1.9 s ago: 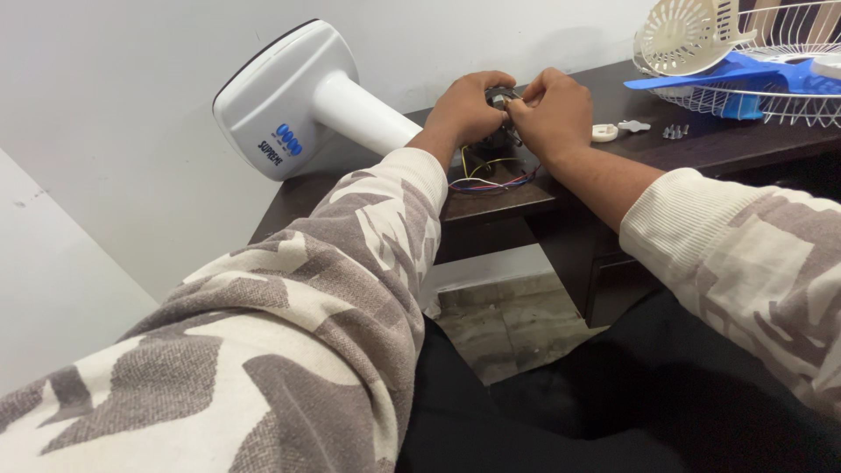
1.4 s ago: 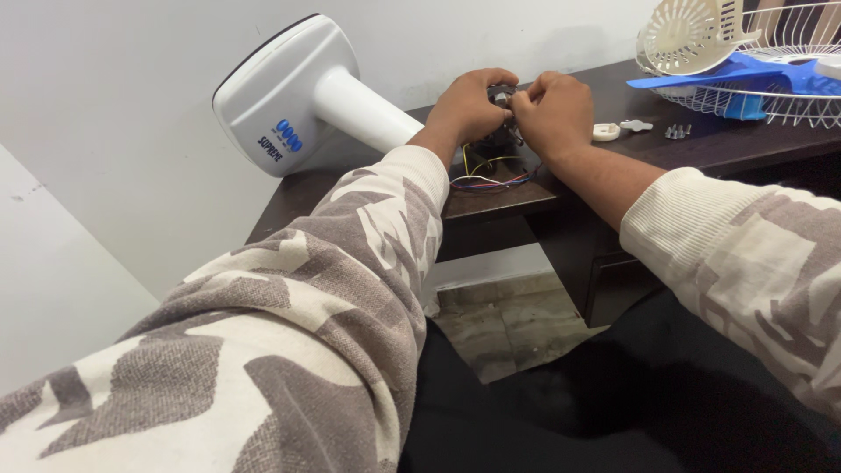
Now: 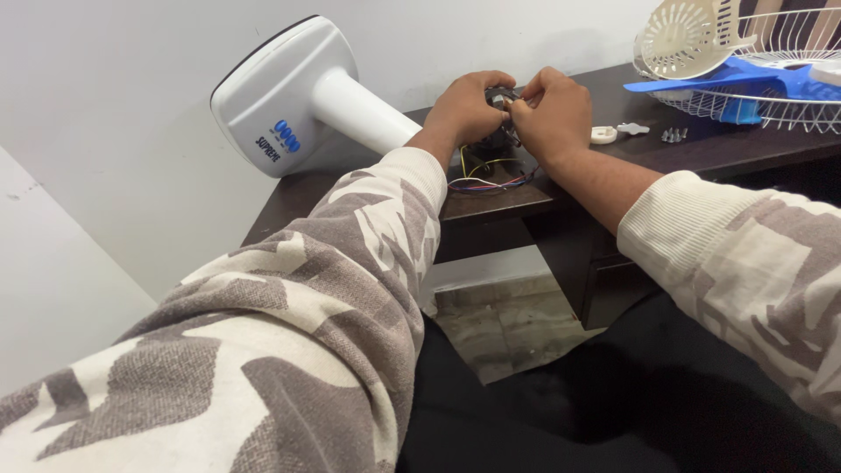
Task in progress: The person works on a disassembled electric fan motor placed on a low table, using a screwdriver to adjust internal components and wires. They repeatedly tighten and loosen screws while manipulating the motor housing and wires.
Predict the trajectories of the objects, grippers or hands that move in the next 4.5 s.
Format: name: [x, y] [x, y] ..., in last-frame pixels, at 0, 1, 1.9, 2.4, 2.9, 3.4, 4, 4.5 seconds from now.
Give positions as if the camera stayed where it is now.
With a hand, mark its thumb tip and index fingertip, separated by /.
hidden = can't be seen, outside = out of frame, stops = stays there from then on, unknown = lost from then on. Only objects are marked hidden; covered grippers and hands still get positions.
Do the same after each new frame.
long metal screw: [511, 99] [510, 96] [508, 96] [509, 95] [513, 90] [672, 86] [724, 126] [697, 139]
left hand: [506, 114]/[510, 81] [504, 116]/[509, 82] [502, 113]/[509, 81] [506, 115]/[510, 82] [504, 114]/[510, 82] [504, 107]/[496, 80] [497, 97]/[487, 81] [512, 99]/[475, 72]
right hand: [515, 102]/[528, 101] [513, 98]/[526, 103] [511, 99]/[526, 101] [517, 93]/[525, 101] [526, 90]/[535, 94] [688, 108]/[685, 104] [737, 127]/[746, 127] [707, 137]/[714, 137]

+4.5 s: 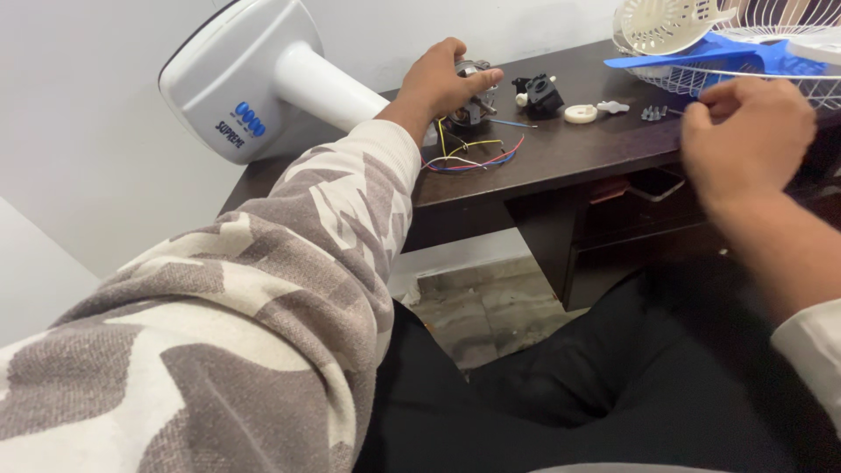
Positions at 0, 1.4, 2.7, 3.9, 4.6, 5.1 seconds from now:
white fan base with column: [272, 76] [261, 83] [263, 83] [256, 86] [257, 83] [244, 94]
long metal screw: [681, 113] [696, 120] stops
left hand: [496, 77]/[457, 49] [472, 80]/[450, 63] [486, 87]/[460, 91] [491, 77]/[468, 100] [494, 73]/[473, 97] [484, 65]/[479, 88]
right hand: [690, 111]/[697, 111] [522, 139]/[522, 132] [509, 113]/[507, 125] [518, 109]/[516, 120] [507, 119]/[514, 112] [513, 111]/[513, 108]

